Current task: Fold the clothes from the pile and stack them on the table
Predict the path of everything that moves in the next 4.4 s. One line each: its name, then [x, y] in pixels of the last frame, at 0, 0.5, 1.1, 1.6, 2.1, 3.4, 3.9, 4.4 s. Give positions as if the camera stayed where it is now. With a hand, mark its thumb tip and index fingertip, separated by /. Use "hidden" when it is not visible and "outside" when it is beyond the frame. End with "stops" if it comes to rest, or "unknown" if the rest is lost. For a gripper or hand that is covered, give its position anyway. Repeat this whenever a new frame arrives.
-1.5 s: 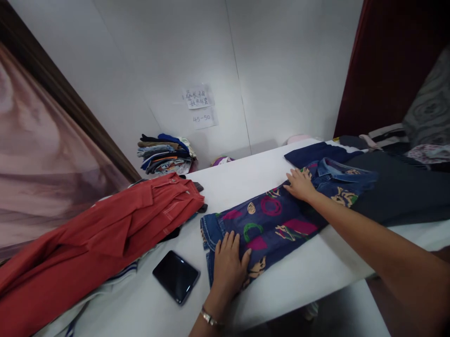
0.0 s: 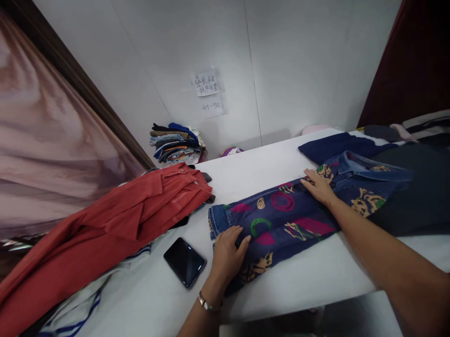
blue patterned shirt with denim collar: [299, 214] [299, 214] [299, 214] [299, 214] [299, 214] [299, 214] [283, 216] [282, 214]
left hand: [246, 236]/[244, 228] [261, 209]/[252, 199] [259, 210]/[250, 199] [259, 209]/[250, 199] [260, 209]/[251, 199] [243, 212]/[234, 204] stops
right hand: [301, 181]/[301, 172] [286, 200]/[283, 193] [285, 198]/[287, 190] [303, 180]/[310, 173] [290, 188]/[295, 181] [272, 220]/[272, 204] [371, 173]/[367, 167] [383, 168]/[393, 169]

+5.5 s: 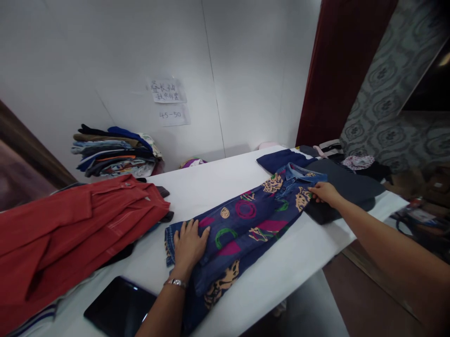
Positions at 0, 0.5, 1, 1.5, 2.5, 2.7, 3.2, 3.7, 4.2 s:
blue patterned shirt with denim collar: [246, 223] [246, 224] [247, 222] [260, 217] [267, 218] [266, 216] [261, 217] stops
left hand: [206, 228]/[197, 221] [206, 228]/[197, 221] [207, 228]/[198, 221] [209, 229]/[201, 222] [176, 244]/[164, 246] [181, 241]/[179, 247] [181, 248]/[172, 238] [198, 263]/[199, 254] [200, 263]/[201, 266]
right hand: [307, 189]/[312, 192] [306, 180]/[305, 178] [299, 185]/[299, 188] [269, 197]/[264, 191] [224, 242]/[219, 229] [224, 243]/[219, 229] [227, 253]/[218, 236] [226, 224]/[224, 224] [225, 252]/[218, 250]

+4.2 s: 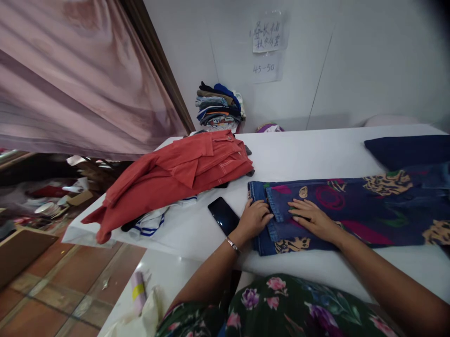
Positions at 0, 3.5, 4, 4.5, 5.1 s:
blue patterned shirt with denim collar: [348, 211] [314, 208] [332, 201] [328, 200] [332, 206]
left hand: [272, 215]/[272, 218] [294, 200]/[285, 182] [356, 195]/[331, 172] [355, 199]/[331, 179] [331, 181]/[322, 174]

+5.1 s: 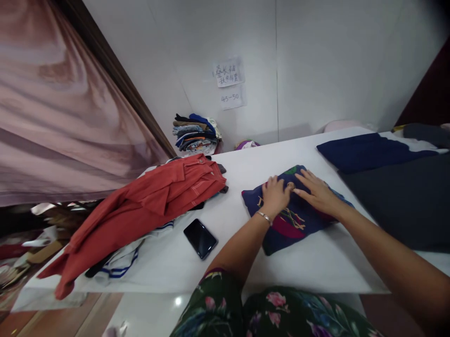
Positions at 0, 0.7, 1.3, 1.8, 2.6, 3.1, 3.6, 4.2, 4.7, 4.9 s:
blue patterned shirt with denim collar: [292, 209] [289, 209] [287, 210] [290, 208] [286, 204] [284, 203] [287, 206] [287, 206] [284, 207] [283, 206]
left hand: [288, 187]/[282, 181] [248, 189]/[247, 195] [271, 193]/[264, 185] [279, 205]/[270, 193] [274, 244]/[278, 221] [272, 246]/[278, 223] [290, 223]/[283, 204] [283, 189]/[278, 183] [278, 181]/[273, 183] [278, 180]/[273, 181]
right hand: [297, 189]/[295, 175] [295, 183]/[298, 176] [287, 177]/[290, 168] [298, 172]/[298, 169] [341, 205]/[322, 193] [336, 207]/[317, 198] [308, 204]/[303, 189] [299, 204]/[298, 192] [299, 202]/[302, 190] [299, 202]/[304, 189]

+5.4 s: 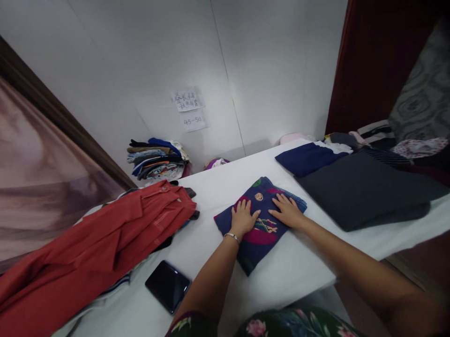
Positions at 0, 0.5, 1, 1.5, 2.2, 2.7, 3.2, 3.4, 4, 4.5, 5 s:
left hand: [259, 211]/[251, 201] [257, 209]/[252, 203] [228, 222]/[217, 216] [223, 221]/[212, 206] [242, 222]/[233, 214] [242, 222]/[234, 214] [242, 221]/[235, 214] [241, 221]/[236, 214] [241, 262]/[238, 239] [237, 253]/[239, 238] [237, 264]/[239, 239]
right hand: [269, 210]/[271, 198] [260, 201]/[263, 191] [262, 202]/[264, 192] [260, 206]/[265, 197] [253, 201]/[255, 194] [259, 196]/[259, 191] [282, 199]/[282, 195] [292, 201]/[290, 197] [293, 211]/[288, 201] [292, 241]/[281, 219] [298, 224]/[287, 221]

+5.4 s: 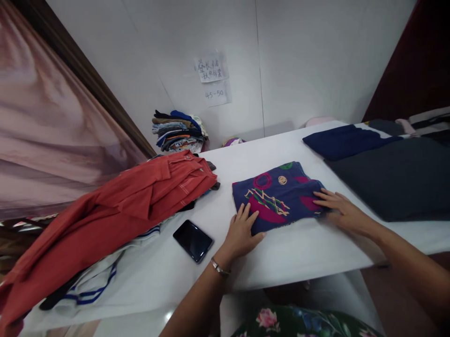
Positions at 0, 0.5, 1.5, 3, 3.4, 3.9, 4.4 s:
left hand: [261, 232]/[258, 210] [235, 182]/[234, 179] [233, 185]/[235, 183] [273, 193]/[265, 183] [273, 193]/[265, 183] [247, 189]/[242, 185] [244, 187]/[234, 179]
right hand: [324, 211]/[309, 201] [284, 167]/[286, 159] [290, 166]/[293, 163] [277, 181]/[278, 174] [287, 180]/[289, 173] [298, 175]/[295, 174] [309, 183]/[307, 178]

